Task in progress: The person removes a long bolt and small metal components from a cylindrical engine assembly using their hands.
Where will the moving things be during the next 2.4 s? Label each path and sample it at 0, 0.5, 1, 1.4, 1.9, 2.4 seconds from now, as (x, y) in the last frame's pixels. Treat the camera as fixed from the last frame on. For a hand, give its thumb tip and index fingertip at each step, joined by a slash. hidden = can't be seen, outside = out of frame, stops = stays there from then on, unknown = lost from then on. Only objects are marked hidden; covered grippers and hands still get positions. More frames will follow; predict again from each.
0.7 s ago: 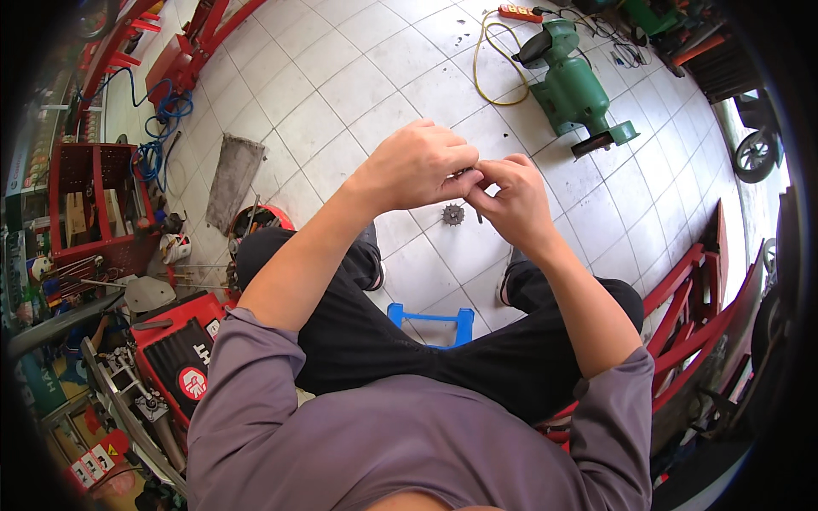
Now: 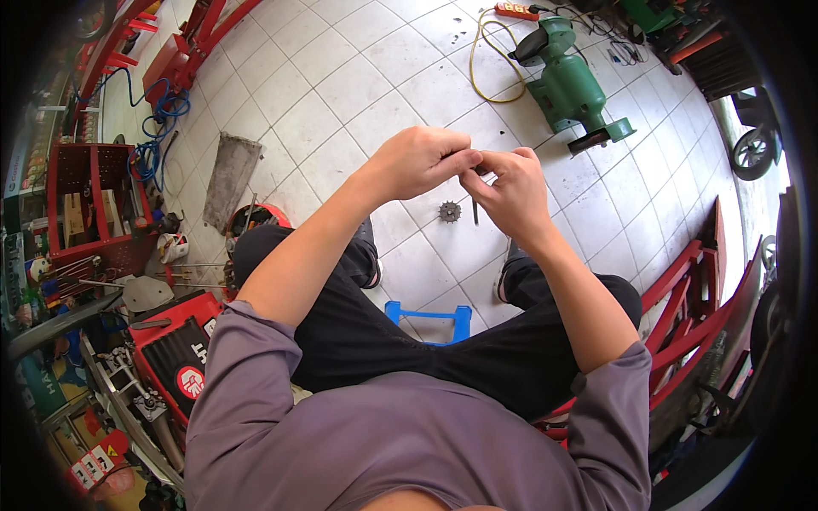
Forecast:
long metal bolt: (474, 194) (462, 181) (492, 148) (501, 96) (462, 114) (402, 148)
left hand: (477, 158)/(455, 166) (468, 155)/(468, 157) (353, 79)/(436, 79) (324, 85)/(410, 74) (260, 78)/(374, 55) (257, 96)/(391, 58)
right hand: (464, 175)/(470, 176) (455, 199)/(457, 189) (489, 150)/(483, 139) (506, 130)/(494, 116) (466, 187)/(453, 176) (436, 193)/(443, 207)

